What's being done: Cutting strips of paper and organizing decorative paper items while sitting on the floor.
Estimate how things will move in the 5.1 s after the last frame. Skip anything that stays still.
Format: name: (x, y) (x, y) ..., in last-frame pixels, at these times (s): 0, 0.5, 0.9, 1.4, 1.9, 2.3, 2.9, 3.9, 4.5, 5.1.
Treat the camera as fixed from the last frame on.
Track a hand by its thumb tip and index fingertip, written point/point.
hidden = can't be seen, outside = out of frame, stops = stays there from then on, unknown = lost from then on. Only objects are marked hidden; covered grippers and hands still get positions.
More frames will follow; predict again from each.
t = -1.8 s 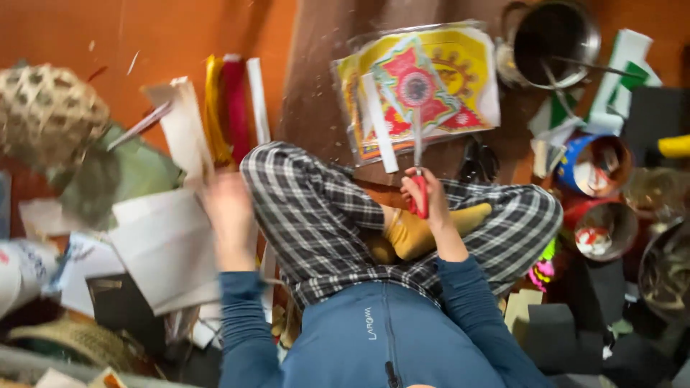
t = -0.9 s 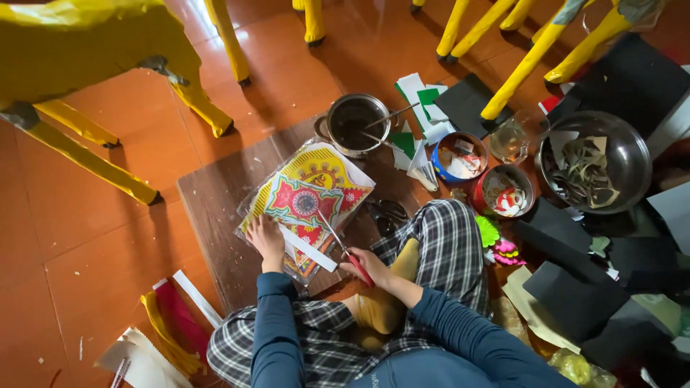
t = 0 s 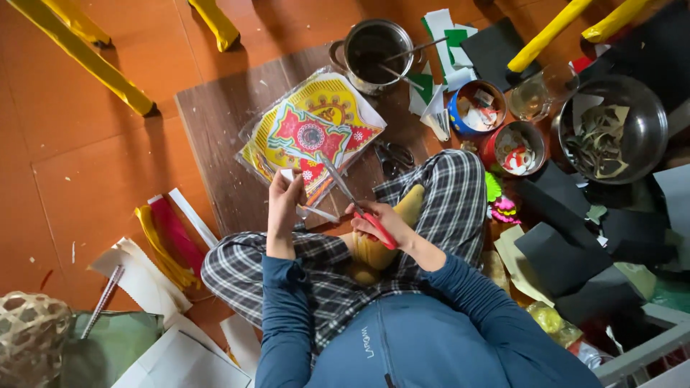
red-handled scissors: (359, 209) (392, 317) (372, 318) (361, 319) (360, 221) (357, 228) (359, 228) (359, 222) (349, 178) (380, 142)
white paper strip: (305, 205) (306, 205) (305, 208) (306, 208) (306, 188) (313, 199) (313, 200) (327, 196) (339, 190) (354, 171)
left hand: (302, 176)/(298, 172) (302, 176)/(302, 171) (301, 177)/(298, 171) (303, 178)/(301, 171) (286, 174)/(303, 171) (278, 175)/(311, 173) (281, 174)/(314, 175) (334, 204)/(335, 216) (351, 205)/(356, 210) (342, 203)/(347, 205)
right hand: (352, 224)/(349, 209) (368, 344)/(355, 306) (352, 346)/(337, 316) (341, 350)/(329, 312) (353, 238)/(346, 225) (359, 239)/(354, 239) (358, 236)/(354, 239) (364, 207)/(364, 236) (343, 200)/(347, 180) (370, 147)/(372, 123)

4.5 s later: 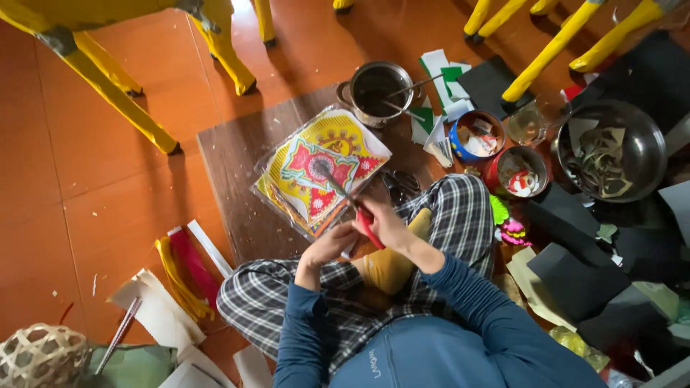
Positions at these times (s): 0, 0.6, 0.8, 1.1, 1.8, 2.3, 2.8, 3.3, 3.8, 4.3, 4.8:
red-handled scissors: (356, 208) (384, 174) (367, 202) (356, 258) (340, 264) (341, 265) (341, 261) (346, 264) (351, 257) (353, 246) (352, 229)
white paper strip: (347, 221) (361, 203) (296, 181) (259, 204) (280, 226) (280, 219) (289, 223) (305, 227) (308, 221) (330, 224) (322, 204)
left hand: (358, 234)/(363, 239) (349, 233)/(355, 235) (310, 200)/(313, 201) (273, 207)/(277, 204) (275, 222)/(283, 214) (271, 221)/(288, 215) (276, 218)/(292, 215) (286, 218)/(301, 216) (296, 211)/(297, 212) (321, 209)/(322, 212) (329, 215)/(329, 218)
right hand: (351, 229)/(355, 210) (375, 178)/(377, 156) (365, 200)/(363, 196) (352, 244)/(349, 254) (338, 280)/(337, 267) (333, 275)/(339, 269) (333, 273)/(339, 268) (325, 267)/(329, 257) (343, 266)/(348, 260) (341, 252)/(352, 253) (337, 231)/(345, 236)

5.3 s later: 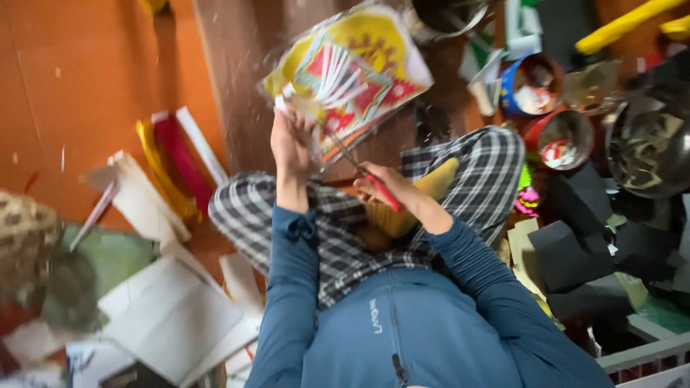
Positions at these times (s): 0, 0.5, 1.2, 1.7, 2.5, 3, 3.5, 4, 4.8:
red-handled scissors: (363, 172) (349, 185) (348, 183) (346, 185) (349, 185) (356, 182) (359, 171) (363, 181) (364, 178)
white paper strip: (302, 116) (292, 128) (277, 117) (283, 121) (302, 133) (302, 118) (330, 127) (334, 136) (345, 152)
left hand: (277, 108)/(293, 117) (273, 120)/(291, 119) (271, 125)/(291, 126) (274, 124)/(291, 126) (276, 120)/(300, 125) (298, 116)/(295, 120) (327, 126)/(323, 128) (322, 123)/(321, 126) (336, 128)/(334, 131)
right hand: (359, 176)/(359, 169) (340, 197)/(345, 186) (340, 198)/(346, 188) (341, 196)/(346, 190) (334, 193)/(342, 187) (350, 190)/(355, 185) (346, 189)/(349, 175) (355, 188)/(356, 177) (350, 182)/(357, 175)

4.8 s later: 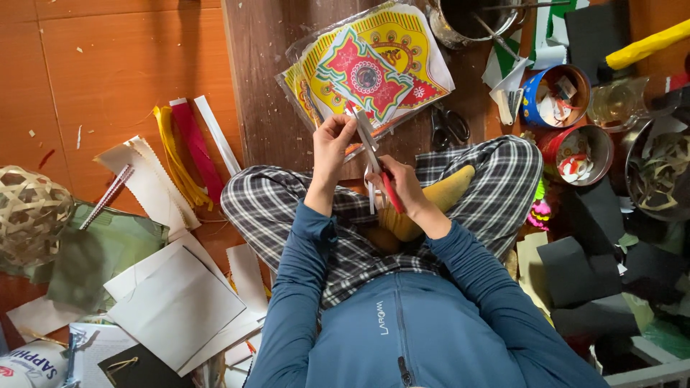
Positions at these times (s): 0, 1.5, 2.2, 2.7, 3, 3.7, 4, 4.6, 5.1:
red-handled scissors: (381, 174) (399, 126) (394, 129) (390, 132) (386, 132) (379, 135) (385, 141) (463, 163) (534, 171)
white paper strip: (364, 145) (222, 138) (222, 122) stops
white paper sheet: (176, 307) (176, 307) (176, 307) (176, 307) (176, 307) (176, 307) outside (205, 260) (302, 217)
bunch of yellow paper strips: (179, 160) (179, 160) (162, 180) (127, 188) (205, 121) stops
left hand: (357, 120)/(355, 123) (230, 163)/(223, 157) (224, 186)/(196, 186) (215, 184)/(196, 167) (244, 191)/(233, 172) (188, 282)/(181, 271) (161, 331)/(165, 332) (200, 294)/(180, 302) unknown
right hand: (366, 176)/(373, 170) (381, 137)/(387, 124) (380, 136)/(385, 127) (379, 140)/(379, 131) (377, 140)/(378, 132) (370, 141)/(369, 134) (376, 153)/(376, 143) (460, 173)/(469, 166) (530, 174)/(538, 167)

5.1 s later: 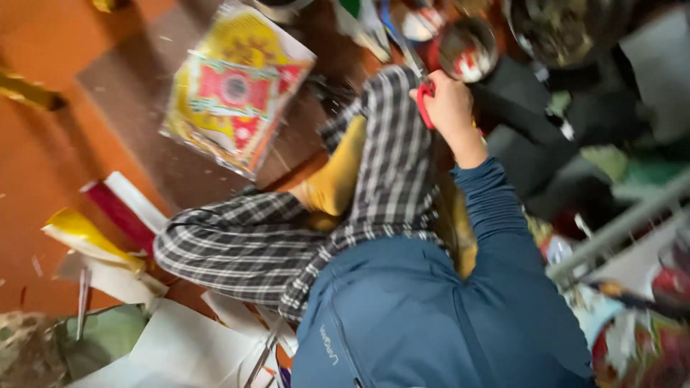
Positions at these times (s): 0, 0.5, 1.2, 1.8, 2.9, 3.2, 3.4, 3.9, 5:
red-handled scissors: (423, 86) (437, 174) hidden hidden hidden hidden hidden hidden (439, 186)
black pinking shears: (329, 95) (329, 95) (329, 95) (303, 78) (267, 162) (263, 166) (263, 155) (256, 147) (256, 138)
white paper sheet: (156, 309) (87, 243) (137, 140) (82, 118) (109, 130) (105, 127) (120, 123) (147, 116) (180, 121)
right hand: (421, 92)/(425, 80) (434, 180)/(449, 167) (228, 131)/(218, 126) (314, 93)/(317, 67) (283, 192)/(272, 154) (276, 192)/(269, 161) (278, 180)/(267, 149) (268, 169)/(261, 152) (253, 164)/(268, 155)

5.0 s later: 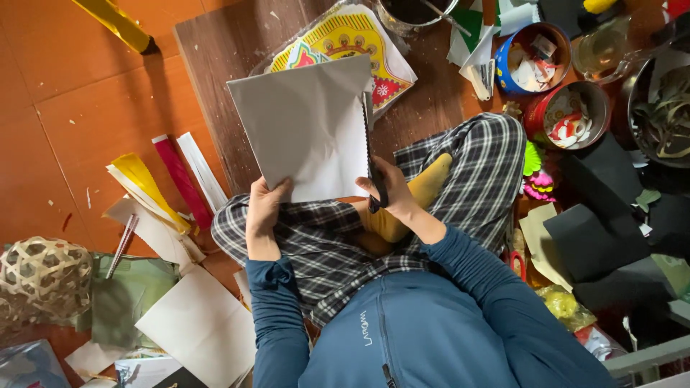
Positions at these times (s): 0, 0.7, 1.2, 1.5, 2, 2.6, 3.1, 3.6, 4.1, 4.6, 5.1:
black pinking shears: (373, 167) (374, 150) (376, 131) (367, 125) (437, 76) hidden hidden hidden hidden hidden (428, 115)
white paper sheet: (307, 129) (312, 137) (316, 139) (310, 140) (269, 120) (179, 208) (164, 368) (206, 358) (197, 372) (201, 379) outside
stack of off-white paper sheets: (199, 327) (199, 327) (199, 327) (199, 327) (199, 327) (199, 327) (199, 327) (199, 327) (199, 327) outside (227, 357)
left hand: (293, 180)/(287, 180) (296, 185)/(291, 183) (300, 181)/(294, 180) (295, 180)/(290, 177) (270, 162)/(260, 157) (246, 196)/(226, 180) (225, 325)/(220, 334) (259, 330)/(261, 333) (243, 302)/(231, 303) (224, 321)/(224, 321) (225, 220)/(218, 217)
right hand: (350, 183)/(363, 179) (350, 165)/(360, 158) (354, 144)/(368, 150) (347, 135)/(363, 140) (419, 104)/(433, 81) (403, 126)/(406, 111) (399, 120)/(401, 107) (396, 127)/(400, 115) (396, 123)/(399, 112) (399, 125)/(401, 118) (352, 136)/(353, 135)

